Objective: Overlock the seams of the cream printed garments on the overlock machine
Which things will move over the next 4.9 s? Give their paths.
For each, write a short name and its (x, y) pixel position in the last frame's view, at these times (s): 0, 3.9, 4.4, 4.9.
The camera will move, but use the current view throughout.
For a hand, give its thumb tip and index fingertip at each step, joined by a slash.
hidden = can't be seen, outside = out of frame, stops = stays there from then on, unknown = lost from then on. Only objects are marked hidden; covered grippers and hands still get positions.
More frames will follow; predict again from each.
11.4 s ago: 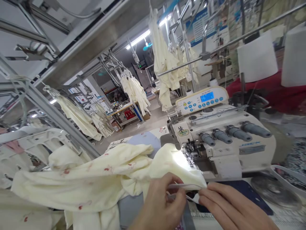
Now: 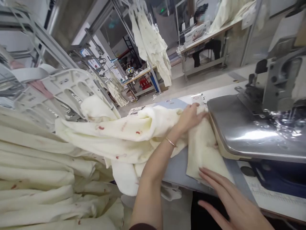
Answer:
cream printed garment: (146, 141) (182, 137) (169, 132) (176, 129)
white elastic band: hidden (296, 155) (285, 154) outside
left hand: (205, 112)/(200, 107) (270, 125)/(256, 124) (267, 124)/(257, 124) outside

